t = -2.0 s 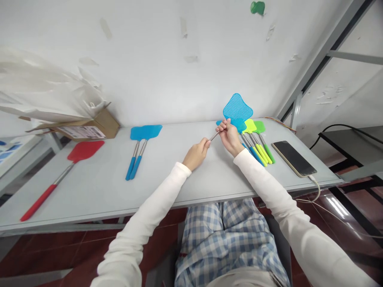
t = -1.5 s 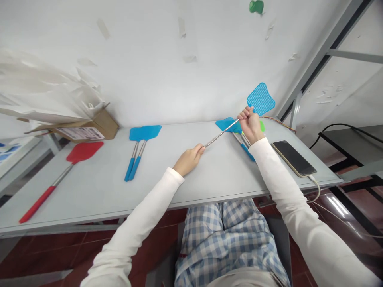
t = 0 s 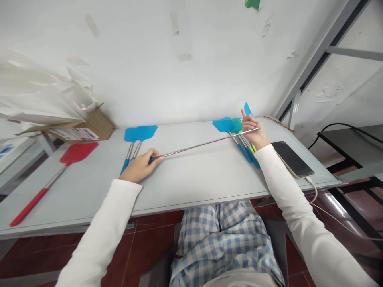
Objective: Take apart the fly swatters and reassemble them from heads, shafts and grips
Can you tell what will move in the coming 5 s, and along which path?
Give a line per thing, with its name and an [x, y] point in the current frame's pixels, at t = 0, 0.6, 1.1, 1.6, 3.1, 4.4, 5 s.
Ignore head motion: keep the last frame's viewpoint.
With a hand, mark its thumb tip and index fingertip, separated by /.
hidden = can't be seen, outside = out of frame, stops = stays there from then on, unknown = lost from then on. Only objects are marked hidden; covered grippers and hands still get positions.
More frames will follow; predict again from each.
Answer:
blue telescopic fly swatter: [203, 144] [201, 143] [201, 140] [200, 141] [202, 142] [226, 130] [223, 130]
left hand: [162, 159]/[159, 158] [234, 136]/[234, 131] [231, 126]/[228, 129] [226, 128]/[224, 130] [229, 128]/[228, 130] [180, 161]/[179, 166] [194, 152]/[194, 154]
right hand: [246, 116]/[247, 109] [243, 108]/[243, 106] [247, 110]/[251, 112] [246, 111]/[248, 114] [244, 114]/[248, 118] [276, 96]/[269, 97] [247, 103]/[238, 106]

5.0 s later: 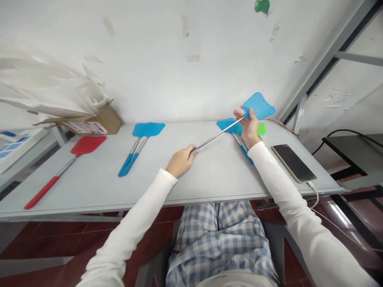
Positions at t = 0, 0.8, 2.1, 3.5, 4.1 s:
blue telescopic fly swatter: [226, 130] [220, 136] [220, 135] [211, 135] [224, 133]
left hand: [197, 150]/[197, 153] [210, 150]/[210, 153] [192, 159]/[193, 162] [205, 153]/[208, 155] [195, 161]/[197, 156]
right hand: [251, 105]/[242, 108] [232, 118]/[226, 118] [248, 109]/[245, 104] [217, 119]/[209, 123] [221, 135]/[220, 129]

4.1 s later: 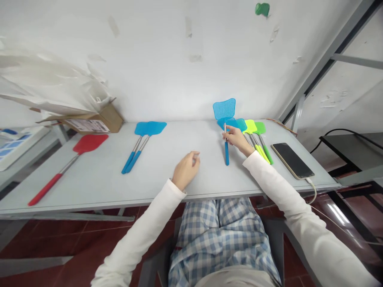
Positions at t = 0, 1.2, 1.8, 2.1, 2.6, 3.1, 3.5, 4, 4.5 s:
blue telescopic fly swatter: [226, 131] [230, 138] stops
blue telescopic fly swatter: [145, 143] [200, 135] [217, 132] [218, 131] [217, 134] [219, 132] [215, 136] [218, 137] [221, 136]
left hand: [197, 158]/[199, 154] [184, 150]/[186, 145] [210, 143]/[211, 148] [207, 145]/[207, 150] [206, 147]/[205, 154] [203, 151]/[202, 157] [203, 151]/[203, 157] [207, 152]/[202, 160] [214, 147]/[207, 156]
right hand: [222, 134]/[221, 128] [212, 146]/[210, 147] [227, 111]/[222, 112] [229, 108]/[220, 110] [230, 110]/[221, 110] [236, 110]/[222, 113] [232, 111]/[212, 117] [231, 114]/[219, 127] [232, 118]/[223, 135]

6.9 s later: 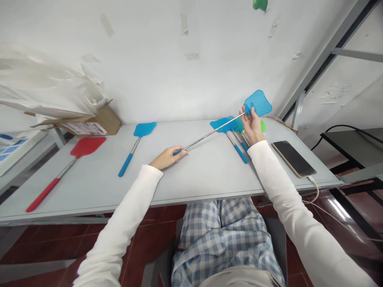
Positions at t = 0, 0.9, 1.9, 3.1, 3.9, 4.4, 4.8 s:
blue telescopic fly swatter: [218, 129] [209, 134] [208, 134] [222, 129] [218, 130] [219, 127] [212, 130]
left hand: [188, 152]/[187, 155] [199, 144]/[199, 150] [200, 144]/[198, 152] [188, 157]/[183, 165] [177, 161]/[172, 167] [182, 152]/[176, 158] [201, 141]/[196, 148]
right hand: [252, 107]/[249, 108] [216, 122]/[214, 123] [208, 126]/[207, 127] [251, 99]/[251, 102] [271, 95]/[267, 94] [268, 96]/[265, 97] [234, 108]/[229, 110]

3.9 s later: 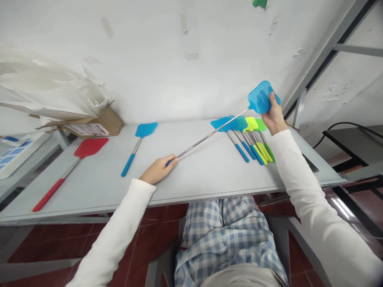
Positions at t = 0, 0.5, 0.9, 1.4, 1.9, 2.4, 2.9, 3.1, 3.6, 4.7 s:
blue telescopic fly swatter: [218, 129] [219, 126] [212, 129] [206, 124] [207, 129] [219, 139] [232, 136] [230, 135] hidden hidden
blue telescopic fly swatter: [137, 145] [137, 145] [137, 145] [137, 145] [137, 145] [137, 145] [139, 146] [152, 143] [224, 127] [216, 127]
left hand: [178, 160]/[173, 167] [183, 151]/[177, 157] [202, 140]/[196, 147] [204, 135]/[204, 139] [204, 139]/[211, 138] [145, 155]/[131, 148] [137, 158]/[134, 156] [147, 157]/[143, 152] [204, 141]/[206, 135] [205, 136]/[202, 138]
right hand: [271, 93]/[267, 92] [268, 94]/[266, 95] [235, 107]/[230, 109] [215, 122]/[212, 126] [210, 142]/[213, 140] [227, 149]/[229, 147] [235, 144]/[239, 141] [232, 140]/[234, 140] [227, 113]/[215, 117] [227, 118]/[224, 120]

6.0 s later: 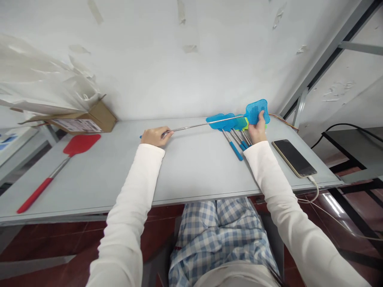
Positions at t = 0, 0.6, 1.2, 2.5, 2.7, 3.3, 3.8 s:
blue telescopic fly swatter: [205, 124] [208, 123] [211, 126] [214, 120] [213, 119] [202, 121] [196, 126]
left hand: [171, 133]/[168, 134] [192, 132]/[188, 134] [204, 133]/[199, 135] [172, 130]/[166, 135] [168, 130]/[162, 136] [150, 123]/[153, 132] [180, 124]/[185, 135]
right hand: [262, 109]/[258, 105] [232, 112]/[231, 110] [214, 115]/[205, 122] [264, 102]/[258, 106] [264, 102]/[257, 104] [269, 108]/[266, 103] [218, 107]/[215, 104]

